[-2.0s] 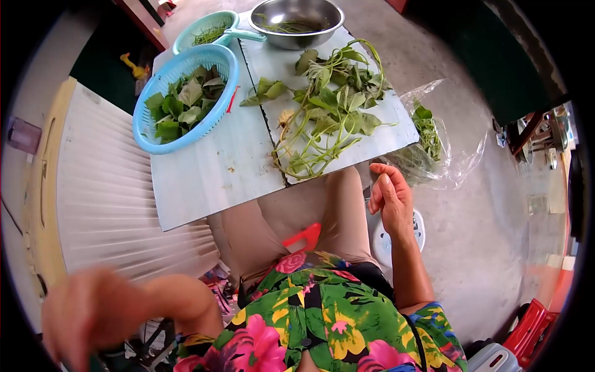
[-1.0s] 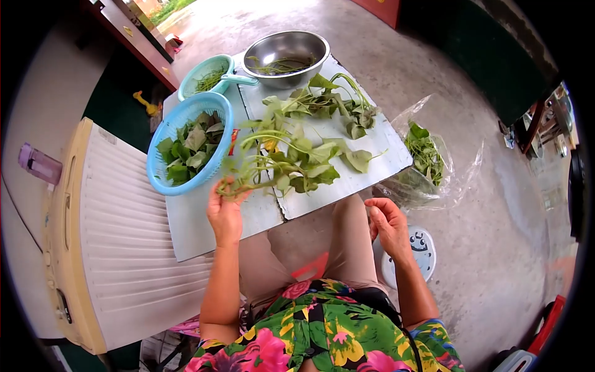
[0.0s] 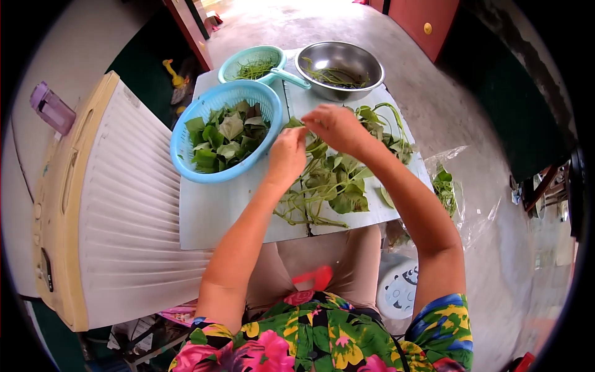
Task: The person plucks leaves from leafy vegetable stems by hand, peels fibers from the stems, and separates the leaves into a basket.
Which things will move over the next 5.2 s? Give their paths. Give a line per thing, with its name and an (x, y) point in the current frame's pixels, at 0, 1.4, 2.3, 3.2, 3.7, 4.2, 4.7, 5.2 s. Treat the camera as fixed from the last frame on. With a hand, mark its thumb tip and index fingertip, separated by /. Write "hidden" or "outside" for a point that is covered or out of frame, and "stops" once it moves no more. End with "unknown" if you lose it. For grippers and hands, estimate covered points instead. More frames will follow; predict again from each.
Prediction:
large branching leafy vine: (321, 189) (321, 189) (321, 189) (321, 189) (332, 180) (310, 200) (317, 193) (312, 196)
tangled bunch of wilted vine: (381, 130) (373, 96) (359, 137) (400, 74) (386, 123) (368, 129) (383, 143) (383, 143)
small leafy sprig: (292, 148) (292, 148) (292, 148) (292, 148) (292, 148) (292, 148) (292, 148) (304, 135)
left hand: (302, 139)/(304, 133) (331, 124)/(327, 121) (315, 90)/(316, 89) (305, 178)/(306, 163) (290, 206)/(290, 195) (262, 231)/(260, 226) (263, 218)/(262, 213) (262, 218)/(262, 211)
right hand: (314, 127)/(311, 126) (344, 121)/(344, 123) (317, 74)/(317, 76) (392, 9)/(387, 12) (379, 81)/(376, 77) (363, 113)/(359, 105) (304, 126)/(305, 125) (315, 103)/(318, 101)

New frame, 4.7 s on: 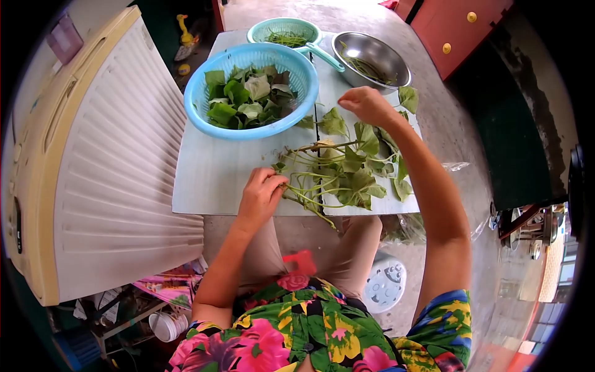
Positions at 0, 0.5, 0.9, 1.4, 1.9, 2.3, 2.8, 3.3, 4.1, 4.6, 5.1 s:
large branching leafy vine: (339, 172) (330, 175) (332, 172) (327, 169) stops
small leafy sprig: (325, 122) (337, 114) (337, 123) stops
pair of thin leaf stalks: (415, 192) (415, 192) (415, 192) (422, 212) (331, 259) (324, 260) (319, 253) (327, 255) (322, 267) (320, 264) (311, 268)
pair of green leaves: (401, 189) (401, 189) (401, 189) (402, 202) (358, 225) (362, 233) (332, 238) (331, 244) (328, 248) (320, 243) (318, 243)
left hand: (281, 188)/(284, 181) (277, 187)/(280, 180) (277, 186)/(279, 180) (295, 214)/(299, 199) (315, 241)/(327, 233) (317, 261)/(319, 261) (306, 246)/(311, 247) (321, 258)/(324, 253) (314, 253)/(319, 245) (305, 247)/(306, 240) (307, 243)/(315, 236)
right hand: (342, 105)/(341, 104) (363, 86)/(363, 85) (431, 198)/(436, 185) (421, 218)/(418, 213) (348, 248)/(339, 245) (337, 250)/(331, 247) (331, 256)/(317, 277) (315, 264)/(318, 261) (337, 248)/(344, 231) (337, 253)/(341, 233) (333, 255)/(336, 233)

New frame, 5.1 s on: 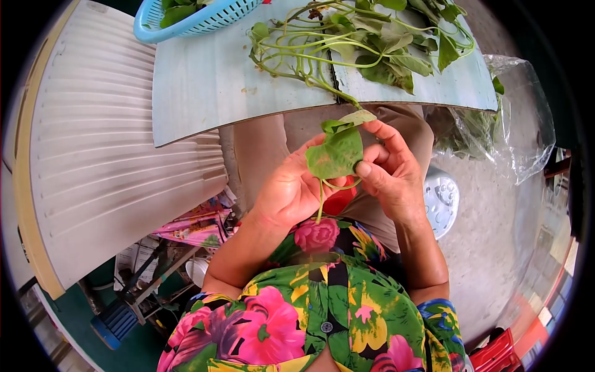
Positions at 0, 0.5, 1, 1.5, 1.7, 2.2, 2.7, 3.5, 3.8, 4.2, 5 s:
pair of thin leaf stalks: (325, 191) (334, 194) (334, 209) (331, 191) (331, 190) (339, 184) (326, 162) (317, 128) (343, 140) (330, 143) (331, 162)
pair of green leaves: (337, 147) (346, 153) (353, 177) (349, 139) (349, 137) (362, 133) (368, 120) (336, 80) (380, 116) (360, 104) (370, 184)
left hand: (313, 147)/(327, 134) (326, 167)/(340, 157) (330, 175)/(342, 164) (330, 155)/(341, 159) (331, 154)/(342, 158) (334, 169)/(345, 169) (318, 163)/(327, 162) (309, 141)/(312, 132) (332, 156)/(332, 148) (319, 153)/(319, 144) (311, 168)/(310, 161)
right hand: (361, 167)/(365, 128) (385, 137)/(368, 130) (387, 130)/(377, 142) (377, 150)/(366, 127) (343, 171)/(344, 151) (357, 152)/(355, 141) (362, 138)/(360, 132) (355, 145)/(347, 141) (354, 143)/(342, 136) (356, 153)/(350, 152) (364, 157)/(359, 149)

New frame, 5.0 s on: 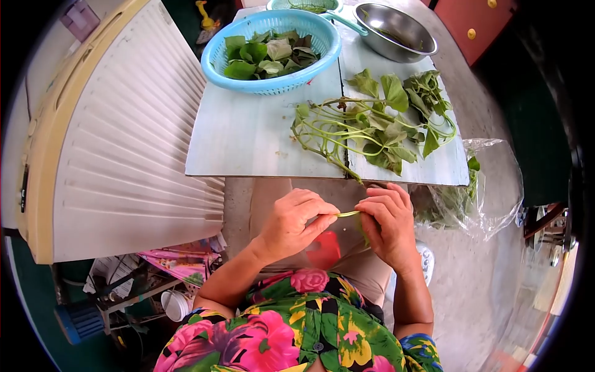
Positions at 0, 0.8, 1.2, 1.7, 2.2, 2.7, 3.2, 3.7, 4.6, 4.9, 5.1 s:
pair of thin leaf stalks: (344, 215) (315, 189) (320, 188) (315, 185) (305, 182) (290, 177) (273, 170) (260, 170) (320, 196) (325, 197) (310, 198)
pair of green leaves: (366, 231) (370, 205) (367, 213) (363, 214) (364, 214) (364, 179) (311, 60) hidden hidden hidden hidden
left hand: (330, 217)/(332, 212) (308, 180)/(319, 182) (310, 181)/(320, 183) (308, 183)/(315, 182) (300, 180)/(304, 176) (283, 176)/(289, 174) (266, 174)/(269, 170) (251, 170)/(256, 166) (313, 191)/(316, 185) (315, 196)/(318, 190) (299, 197)/(303, 189)
right hand: (364, 214)/(363, 208) (381, 184)/(373, 180) (376, 192)/(369, 189) (374, 195)/(369, 191) (370, 194)/(365, 191) (369, 159)/(353, 160) (325, 49)/(320, 53) (312, 41)/(307, 43) (343, 207)/(345, 198) (347, 201)/(348, 201) (366, 190)/(361, 195)

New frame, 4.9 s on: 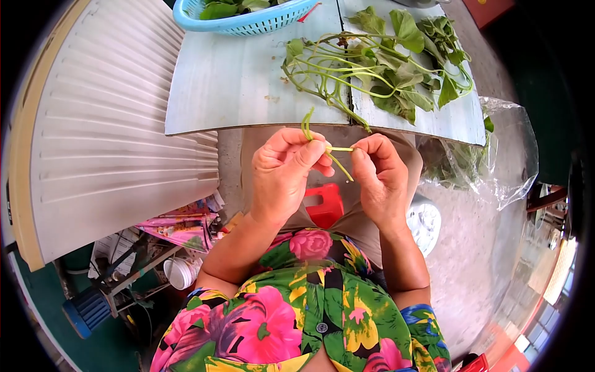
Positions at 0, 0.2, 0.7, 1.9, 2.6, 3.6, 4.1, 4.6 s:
pair of thin leaf stalks: (325, 147) (305, 149) (315, 144) (316, 142) (332, 163) outside hidden hidden
left hand: (312, 146)/(316, 137) (291, 148)/(295, 137) (308, 145)/(306, 136) (306, 139)/(313, 132) (330, 155)/(331, 159) (337, 168)/(334, 168) (335, 163)/(334, 166) (321, 150)/(324, 158)
right hand: (354, 153)/(355, 152) (378, 139)/(371, 145) (347, 159)/(343, 153) (367, 150)/(360, 143) (335, 139)/(337, 139) unknown

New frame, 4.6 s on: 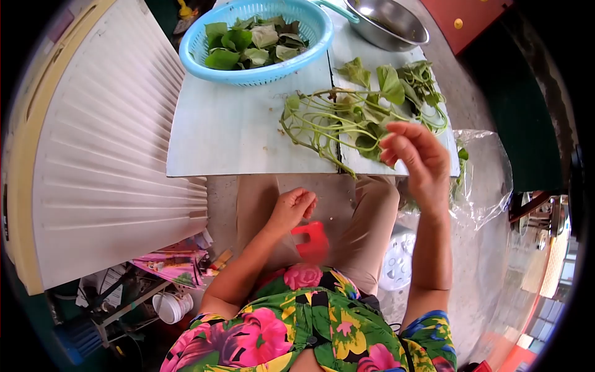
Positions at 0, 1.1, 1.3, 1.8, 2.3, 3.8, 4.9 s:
large branching leafy vine: (346, 121) (342, 128) (341, 131) (337, 135) (329, 131) (317, 131) (317, 131)
long green leaf stalk: hidden (338, 163) (338, 169) (339, 172) (374, 165) (315, 199) (334, 205)
single green leaf: hidden hidden hidden hidden hidden (350, 171) (358, 219)
left hand: (313, 195)/(315, 202) (320, 176)/(325, 165) (318, 177)/(324, 170) (319, 180)/(321, 174) (310, 170)/(313, 164) (311, 187)/(326, 180) (318, 207)/(325, 216)
right hand: (397, 138)/(389, 127) (347, 193)/(343, 191) (345, 198)/(342, 194) (348, 196)/(344, 197) (394, 198)/(371, 179) (326, 241)/(320, 227) (373, 192)/(371, 192)

